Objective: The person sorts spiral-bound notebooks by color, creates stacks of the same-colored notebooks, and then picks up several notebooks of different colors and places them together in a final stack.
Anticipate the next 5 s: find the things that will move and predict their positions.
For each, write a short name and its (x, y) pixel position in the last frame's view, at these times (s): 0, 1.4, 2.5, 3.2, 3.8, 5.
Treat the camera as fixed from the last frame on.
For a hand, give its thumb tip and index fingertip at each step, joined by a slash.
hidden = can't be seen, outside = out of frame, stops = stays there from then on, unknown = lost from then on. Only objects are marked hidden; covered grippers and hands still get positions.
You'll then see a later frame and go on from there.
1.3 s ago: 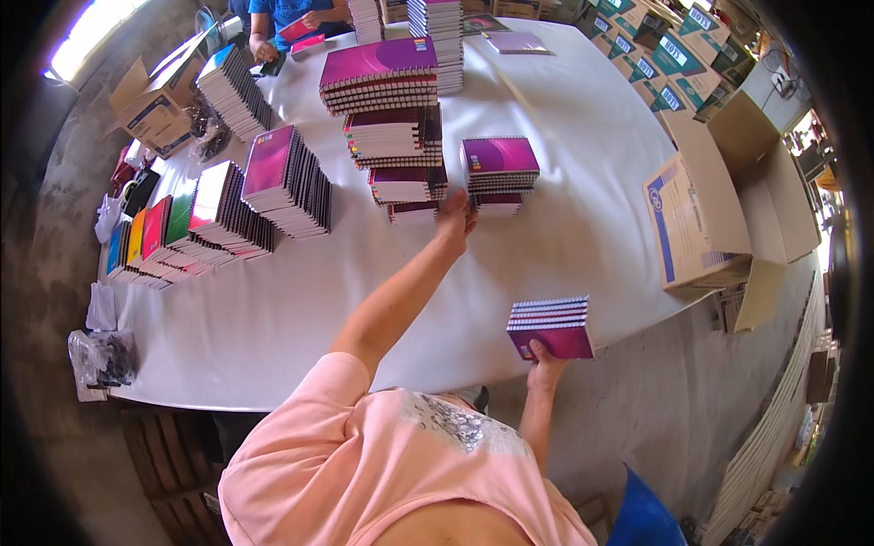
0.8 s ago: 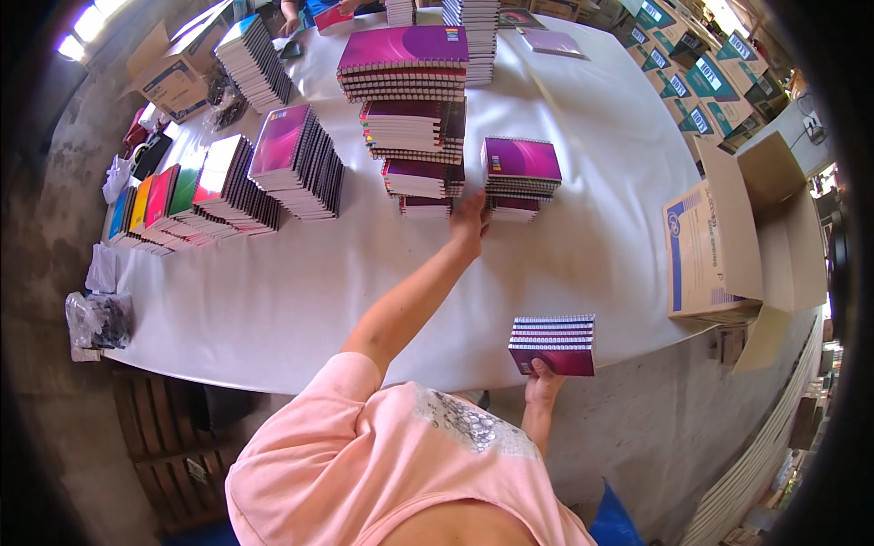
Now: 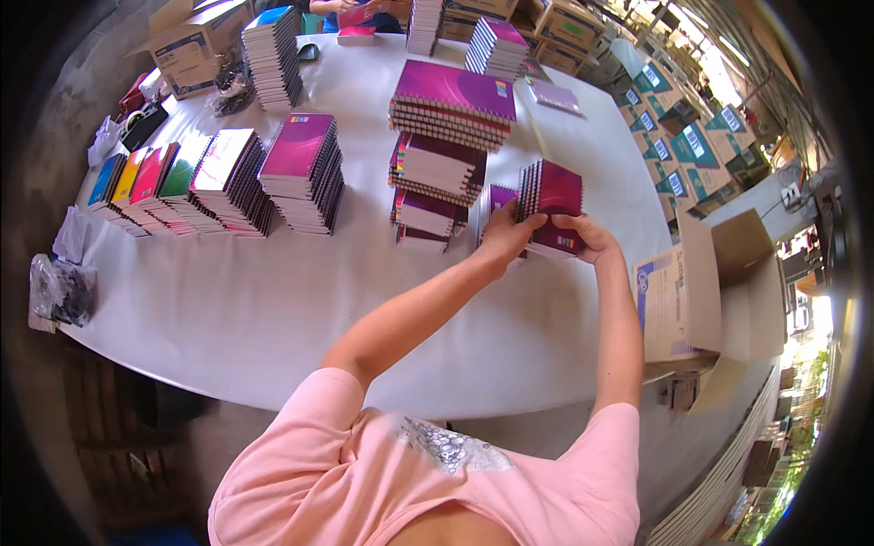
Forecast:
bundle of spiral notebooks with purple top cover: (552, 207) (534, 206) (527, 208) (529, 205) (528, 204) (517, 206)
left hand: (545, 216)/(532, 206) (495, 192)/(495, 198) (487, 191)/(493, 183) (499, 216)/(490, 201) (492, 194)/(496, 202) (491, 234)/(484, 208)
right hand: (556, 221)/(545, 210) (575, 193)/(552, 188) (583, 208)/(563, 201) (552, 233)/(554, 219) (585, 233)/(561, 222) (537, 248)/(537, 228)

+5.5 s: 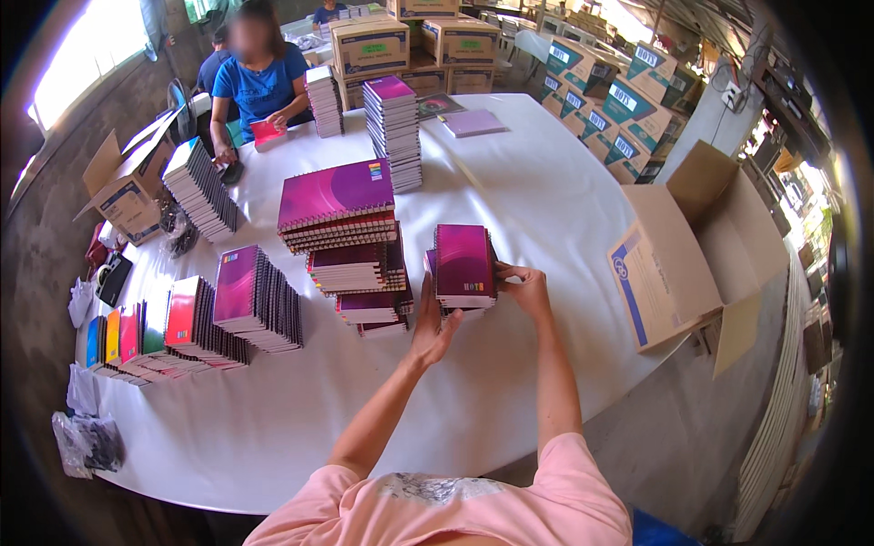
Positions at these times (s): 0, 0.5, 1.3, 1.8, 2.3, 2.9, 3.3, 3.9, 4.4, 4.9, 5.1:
bundle of spiral notebooks with purple top cover: (464, 265) (467, 259) (466, 259) (466, 259) (478, 251) (433, 409) (441, 404) (459, 391) (491, 236) (472, 249) (470, 250)
right hand: (498, 285)/(496, 272) (501, 281)/(498, 264) (521, 283)/(522, 252) (535, 289)/(535, 285) (499, 242)/(502, 240) (448, 444)/(478, 389) (449, 433)/(465, 371) (453, 416)/(463, 378) (509, 245)/(498, 228) (486, 255)/(479, 246) (481, 255)/(479, 249)

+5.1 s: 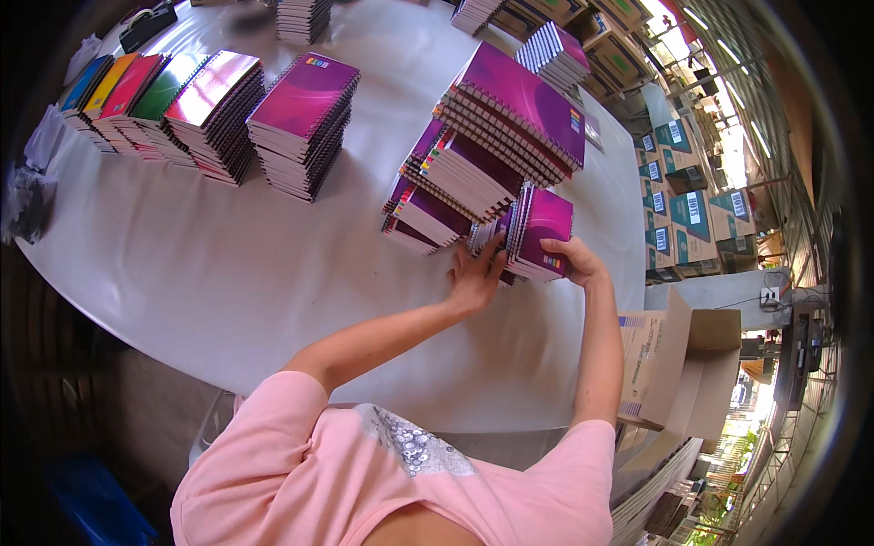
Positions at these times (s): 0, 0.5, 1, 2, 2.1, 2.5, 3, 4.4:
left hand: (505, 257)/(499, 236) (507, 254)/(501, 239) (426, 355)/(434, 326) (81, 253)/(90, 239) (83, 247)/(93, 234) (76, 228)/(86, 220) (49, 221)/(57, 216) (55, 123)/(76, 112)
right hand: (543, 242)/(536, 232) (547, 255)/(553, 234) (606, 284)/(614, 282) (46, 178)/(44, 138) (50, 182)/(49, 141) (49, 182)/(47, 152) (62, 181)/(64, 150) (88, 105)/(82, 92)

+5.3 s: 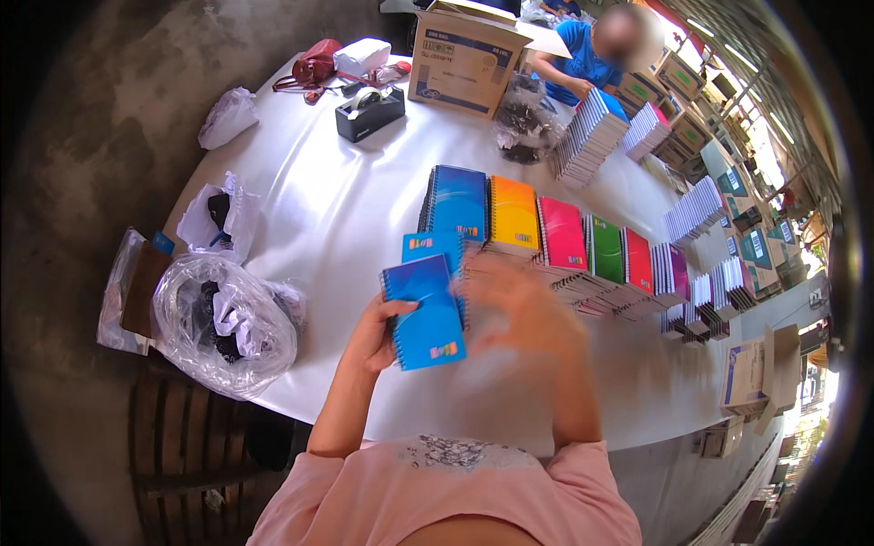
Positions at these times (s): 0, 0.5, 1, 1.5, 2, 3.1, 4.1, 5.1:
bundle of assorted spiral notebooks: (426, 307) (449, 376) (488, 369) (487, 337) (494, 316) (561, 324) (556, 332) (501, 357)
yellow spiral notebook: (513, 213) (532, 204) (498, 381) (499, 345) hidden hidden hidden hidden
pink spiral notebook: (563, 233) (563, 233) (563, 233) (563, 233) (502, 315) (528, 307) hidden hidden
green spiral notebook: (605, 248) (605, 248) (605, 248) (605, 248) (605, 248) (560, 325) (577, 329) hidden
red spiral notebook: (638, 259) (638, 259) (638, 259) (638, 259) (638, 259) (638, 261) (551, 330) (542, 346)
purple spiral notebook: (677, 272) (677, 272) (677, 272) (677, 272) (677, 272) (677, 272) (638, 312) hidden
yellow spiral notebook: hidden hidden (517, 216) (517, 216) (517, 216) (517, 216) (517, 216) (501, 361)
left hand: (412, 298)/(422, 280) (438, 399)/(457, 372) (480, 387)/(490, 364) (483, 354)/(484, 334) (467, 309)/(494, 312) (560, 340)/(558, 322) (546, 336)/(553, 327) (440, 325)/(500, 332)
right hand: (480, 336)/(467, 283) (564, 220)/(563, 205) (515, 333)/(493, 346) (555, 275)/(551, 249) (512, 367)/(501, 352) (627, 288)/(634, 270) (630, 349)/(636, 336) (531, 319)/(522, 306)

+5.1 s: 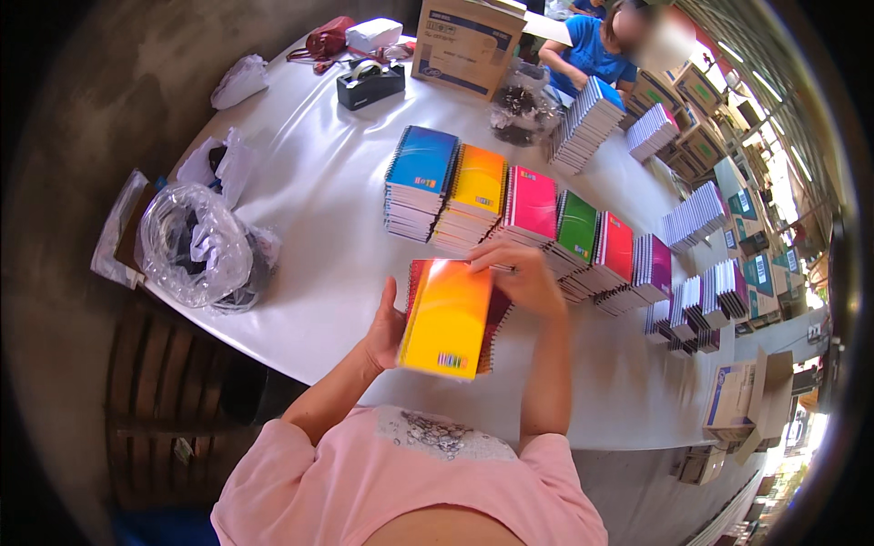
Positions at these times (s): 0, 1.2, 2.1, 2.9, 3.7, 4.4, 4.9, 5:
bundle of assorted spiral notebooks: (452, 317) (469, 309) (496, 320) (512, 341) (500, 347) (599, 395) (736, 395) (746, 385)
red spiral notebook: (497, 311) (433, 274) (459, 284) hidden hidden hidden hidden hidden
purple spiral notebook: hidden (491, 292) (500, 276) hidden hidden hidden hidden hidden
pink spiral notebook: (531, 202) (535, 198) (491, 323) hidden hidden hidden hidden hidden
purple spiral notebook: (660, 265) (660, 265) (662, 277) (508, 361) hidden (597, 399) (733, 398) (744, 385)
left hand: (391, 274)/(456, 294) (442, 311)/(466, 298) (467, 324)/(478, 318) (483, 366)/(500, 301) (489, 375)/(486, 319) (585, 396)/(572, 378) (705, 388)/(701, 376) (721, 372)/(715, 364)
right hand: (484, 278)/(474, 262) (528, 228)/(528, 216) (650, 312)/(656, 299) (490, 372)/(519, 328) (480, 360)/(515, 340) (581, 405)/(590, 390) (718, 400)/(714, 388) (735, 393)/(728, 377)

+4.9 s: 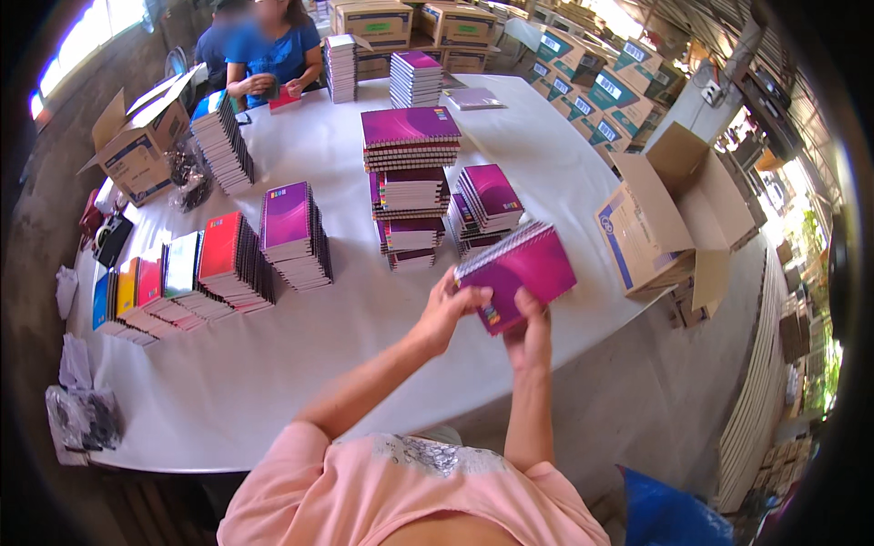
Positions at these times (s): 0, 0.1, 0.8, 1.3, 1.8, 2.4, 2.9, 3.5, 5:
bundle of assorted spiral notebooks: (516, 276) (529, 243) (501, 163) (497, 171) (494, 177) hidden hidden hidden hidden
purple spiral notebook: (520, 281) (531, 244) (500, 160) (497, 168) (496, 170) hidden hidden hidden hidden
bunch of blue spiral notebooks: (102, 300) (102, 300) (102, 300) (102, 300) (102, 300) (102, 300) (112, 299) (116, 376) (142, 379)
yellow spiral notebook: (126, 288) (126, 288) (126, 288) (126, 288) (126, 288) (126, 288) (126, 288) (126, 288) (163, 379)
pink spiral notebook: (149, 278) (149, 278) (149, 278) (149, 278) (149, 278) (149, 278) (149, 278) (149, 278) (119, 355)
left hand: (483, 290)/(479, 274) (496, 250)/(494, 241) (487, 175)/(454, 169) (486, 181)/(451, 182) (403, 369)/(393, 344) (207, 400)/(209, 391) (127, 392)/(131, 386) (115, 392)/(119, 369) (137, 375)/(152, 363)
right hand: (527, 291)/(526, 270) (565, 256)/(546, 237) (529, 164)/(544, 159) (528, 172)/(524, 170) (602, 187)/(607, 178) (109, 340)/(92, 315) (120, 320)/(108, 303) (110, 352)/(98, 318) (139, 367)/(130, 361)

